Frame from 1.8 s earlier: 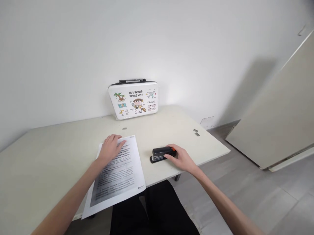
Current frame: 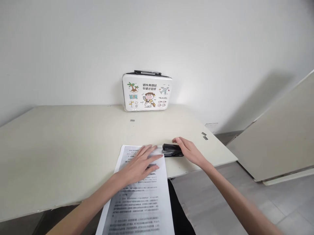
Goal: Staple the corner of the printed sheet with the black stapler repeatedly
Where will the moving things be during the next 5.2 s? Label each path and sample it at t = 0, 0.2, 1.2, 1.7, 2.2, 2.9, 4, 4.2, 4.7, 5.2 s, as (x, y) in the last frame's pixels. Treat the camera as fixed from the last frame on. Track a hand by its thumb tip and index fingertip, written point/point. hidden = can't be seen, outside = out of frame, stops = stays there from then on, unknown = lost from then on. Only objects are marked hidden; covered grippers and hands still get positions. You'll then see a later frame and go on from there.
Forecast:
printed paper sheet: (139, 193) (141, 193) (144, 196) (147, 197) (146, 197) (146, 195) (146, 190) stops
left hand: (158, 167)/(163, 157) (159, 169)/(164, 156) (159, 175)/(163, 157) (163, 171)/(167, 156) (165, 170)/(167, 155) stops
right hand: (178, 138)/(173, 144) (168, 134)/(165, 141) (164, 133)/(161, 140) (164, 133)/(162, 140) (164, 133)/(162, 141) (164, 133)/(162, 140) (163, 132)/(161, 140) (162, 132)/(161, 140) (163, 135)/(160, 140) (163, 135)/(161, 140)

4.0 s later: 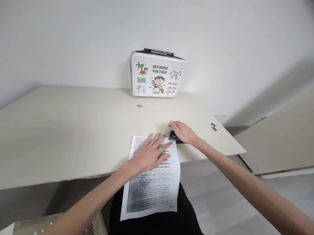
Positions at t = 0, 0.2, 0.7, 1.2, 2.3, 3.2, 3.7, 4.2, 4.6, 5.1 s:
right hand: (171, 121)/(168, 129) (170, 120)/(167, 128) (170, 124)/(166, 129) (171, 124)/(167, 129) (171, 124)/(167, 129) (172, 123)/(168, 128) (172, 124)/(168, 126) (169, 127)/(165, 124) (167, 128)/(165, 125) (174, 123)/(172, 135)

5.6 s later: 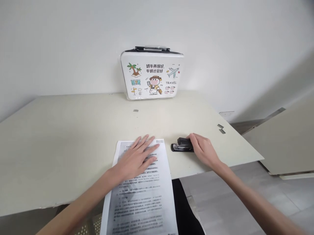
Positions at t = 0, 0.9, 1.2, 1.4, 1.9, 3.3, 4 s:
black stapler: (184, 145) (187, 142) (188, 138) (192, 137) (198, 133) (150, 124) (150, 124)
printed paper sheet: (140, 187) (146, 157) (146, 152) (146, 151) (167, 144) (186, 126) (186, 126)
left hand: (156, 160)/(160, 146) (159, 138)/(161, 125) (156, 140)/(160, 134) (154, 161)/(160, 144) (164, 154)/(169, 135) (135, 114)/(137, 119) (130, 112)/(133, 116)
right hand: (191, 134)/(187, 146) (185, 145)/(185, 141) (186, 140)/(188, 138) (188, 137)/(192, 136) (197, 134)/(199, 134) (149, 126)/(150, 122) (159, 115)/(155, 117)

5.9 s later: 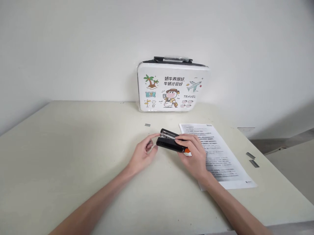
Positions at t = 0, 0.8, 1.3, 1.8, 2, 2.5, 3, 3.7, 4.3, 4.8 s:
black stapler: (172, 142) (145, 129) (142, 124) stops
printed paper sheet: (213, 153) (213, 153) (213, 153) (213, 153) (213, 153) (213, 153) (213, 151) (205, 151) (162, 187) (148, 183)
strip of staples: (149, 148) (144, 149) (148, 148) (221, 154) (245, 153) stops
left hand: (159, 148)/(160, 135) (145, 138)/(149, 148) (147, 137)/(157, 142) (160, 139)/(169, 146) (163, 140)/(169, 146) (165, 140)/(169, 144) (168, 145)/(171, 148) (168, 148)/(171, 154) (175, 166)/(178, 154) (167, 166)/(170, 152)
right hand: (181, 146)/(174, 143) (145, 133)/(147, 127) (150, 148)/(154, 142) (220, 158)/(217, 155) (246, 154)/(244, 153) (204, 190)/(197, 178) (211, 186)/(208, 186) (216, 165)/(213, 150) (169, 215)/(169, 185) (195, 188)/(190, 170)

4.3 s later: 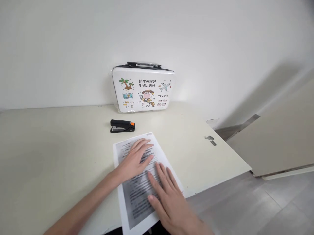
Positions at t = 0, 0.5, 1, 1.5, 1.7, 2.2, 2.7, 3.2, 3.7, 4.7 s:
black stapler: (123, 126) (123, 126) (123, 126) (123, 128) (123, 128) (123, 129) (123, 129) (136, 131) (161, 142) (163, 142)
printed paper sheet: (145, 179) (132, 180) (131, 179) (131, 179) (124, 177) (118, 178) (104, 181) (98, 183) (103, 171) (104, 168)
left hand: (153, 157)/(155, 147) (147, 159)/(150, 147) (145, 157)/(149, 146) (144, 157)/(148, 146) (139, 154)/(144, 145) (108, 151)/(109, 140) (103, 152)/(105, 140) (101, 150)/(101, 141) (100, 144)/(100, 139) (157, 147)/(152, 147)
right hand: (150, 198)/(148, 172) (170, 171)/(166, 158) (143, 134)/(144, 128) (131, 132)/(132, 126) (132, 132)/(132, 127) (133, 133)/(133, 128) (132, 134)/(132, 128) (145, 135)/(145, 130) (171, 144)/(168, 139) (170, 143)/(167, 138)

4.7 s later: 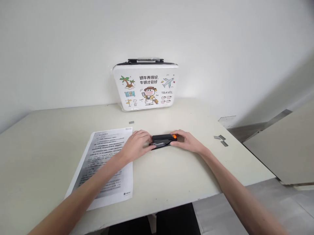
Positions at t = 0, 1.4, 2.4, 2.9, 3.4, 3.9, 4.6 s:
black stapler: (163, 141) (164, 141) (163, 141) (163, 141) (162, 148) (160, 152) (160, 145)
strip of staples: (132, 122) (131, 122) (142, 143) (144, 145) hidden hidden hidden
left hand: (157, 146)/(151, 146) (133, 122)/(133, 123) (145, 145)/(147, 144) (148, 145)/(147, 145) (149, 158)/(149, 156) (154, 160)/(149, 154) (124, 128)/(122, 128)
right hand: (171, 143)/(169, 137) (172, 146)/(173, 140) (171, 146)/(172, 140) (171, 146)/(172, 140) (170, 150)/(168, 144) (168, 155)/(166, 149) (167, 147)/(166, 142)

